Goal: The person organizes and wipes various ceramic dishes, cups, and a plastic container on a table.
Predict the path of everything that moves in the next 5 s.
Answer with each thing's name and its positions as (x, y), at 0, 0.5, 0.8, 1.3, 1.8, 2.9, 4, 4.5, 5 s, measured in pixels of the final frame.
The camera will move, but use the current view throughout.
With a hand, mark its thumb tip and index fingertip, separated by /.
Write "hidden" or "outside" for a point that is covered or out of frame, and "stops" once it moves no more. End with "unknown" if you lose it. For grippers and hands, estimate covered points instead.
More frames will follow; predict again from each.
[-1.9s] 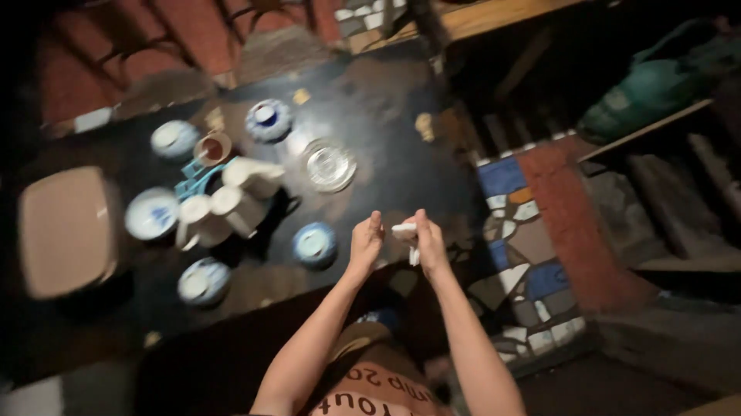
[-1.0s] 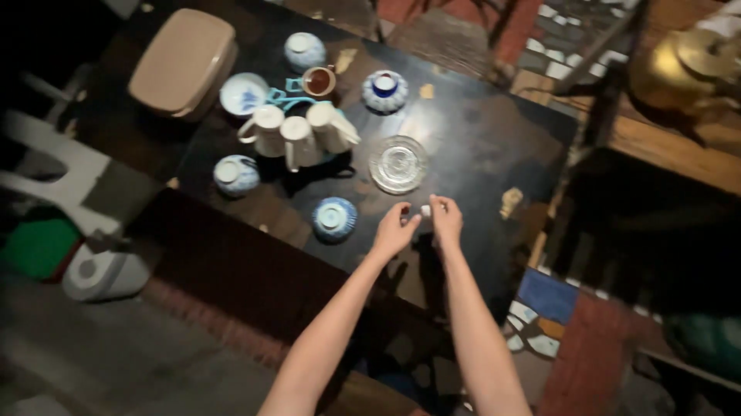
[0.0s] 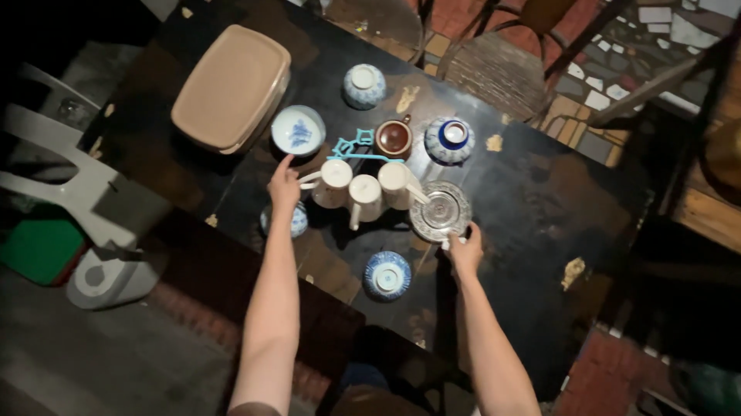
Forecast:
crumpled white wipe: (448, 244) (444, 244) (446, 248) (443, 249) (446, 297) (735, 391) outside outside outside
clear glass saucer: (440, 211) (437, 211) (440, 215) (437, 217) (463, 215) stops
shallow white bowl with blue motif: (298, 131) (299, 133) (301, 138) (302, 145) (325, 148) stops
left hand: (288, 169)/(290, 154) (305, 163)/(303, 151) (310, 168)/(309, 155) (307, 169)/(313, 164) (329, 227)/(331, 232) (729, 358)/(695, 365) outside (731, 75)/(704, 65) (715, 91)/(704, 86)
right hand: (451, 231)/(472, 220) (448, 232)/(472, 221) (448, 238)/(474, 226) (444, 237)/(469, 224) (452, 279)/(458, 270) outside/(739, 369) outside outside outside

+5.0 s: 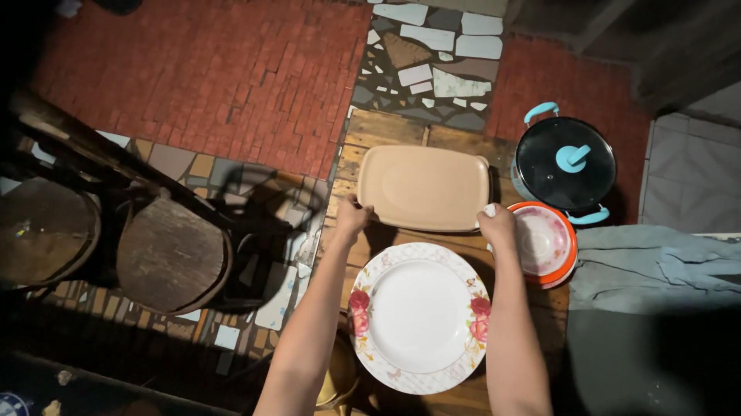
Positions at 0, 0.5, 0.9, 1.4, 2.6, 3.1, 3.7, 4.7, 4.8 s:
beige lidded plastic container: (423, 187) (419, 191) (421, 197) (409, 387) outside outside outside outside outside
crumpled white wipe: (490, 213) (493, 224) (524, 237) (534, 415) outside outside outside outside outside
left hand: (372, 206)/(367, 199) (367, 209)/(358, 198) (346, 225)/(335, 217) outside/(307, 407) outside outside outside outside outside
right hand: (480, 212)/(483, 213) (484, 216)/(485, 220) (509, 228)/(514, 221) (517, 407)/(524, 387) outside outside outside outside outside

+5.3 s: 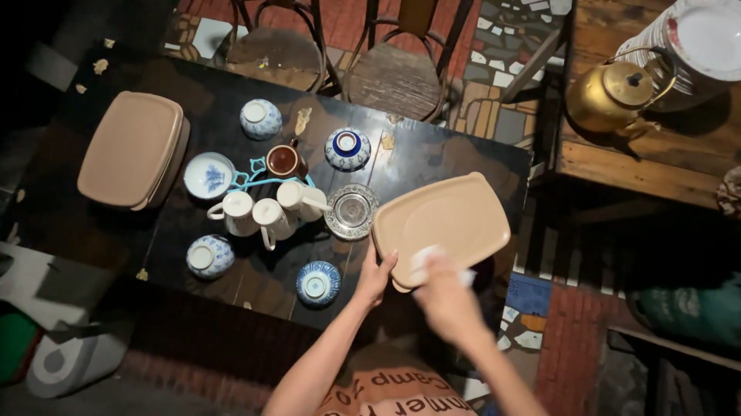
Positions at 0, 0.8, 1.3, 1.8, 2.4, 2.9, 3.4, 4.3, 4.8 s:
beige lidded plastic container: (441, 229) (430, 224) (448, 247) (430, 232) (439, 215) (435, 221) (422, 224) (414, 223) (419, 236)
crumpled white wipe: (433, 261) (436, 246) (444, 201) (486, 209) (397, 246) (473, 258) (459, 255) (453, 313) (457, 340)
left hand: (397, 252)/(380, 228) (387, 255)/(374, 230) (398, 272)/(386, 234) (389, 263)/(375, 229) (395, 251)/(382, 225) (415, 271)/(416, 263) (415, 276)/(409, 265) (388, 283)/(382, 300) (428, 305)/(429, 284)
right hand: (420, 293)/(432, 260) (425, 272)/(439, 243) (429, 213)/(442, 186) (474, 220)/(489, 202) (398, 272)/(397, 245) (473, 256)/(467, 256) (449, 255)/(455, 251) (468, 309)/(452, 312) (467, 324)/(458, 326)

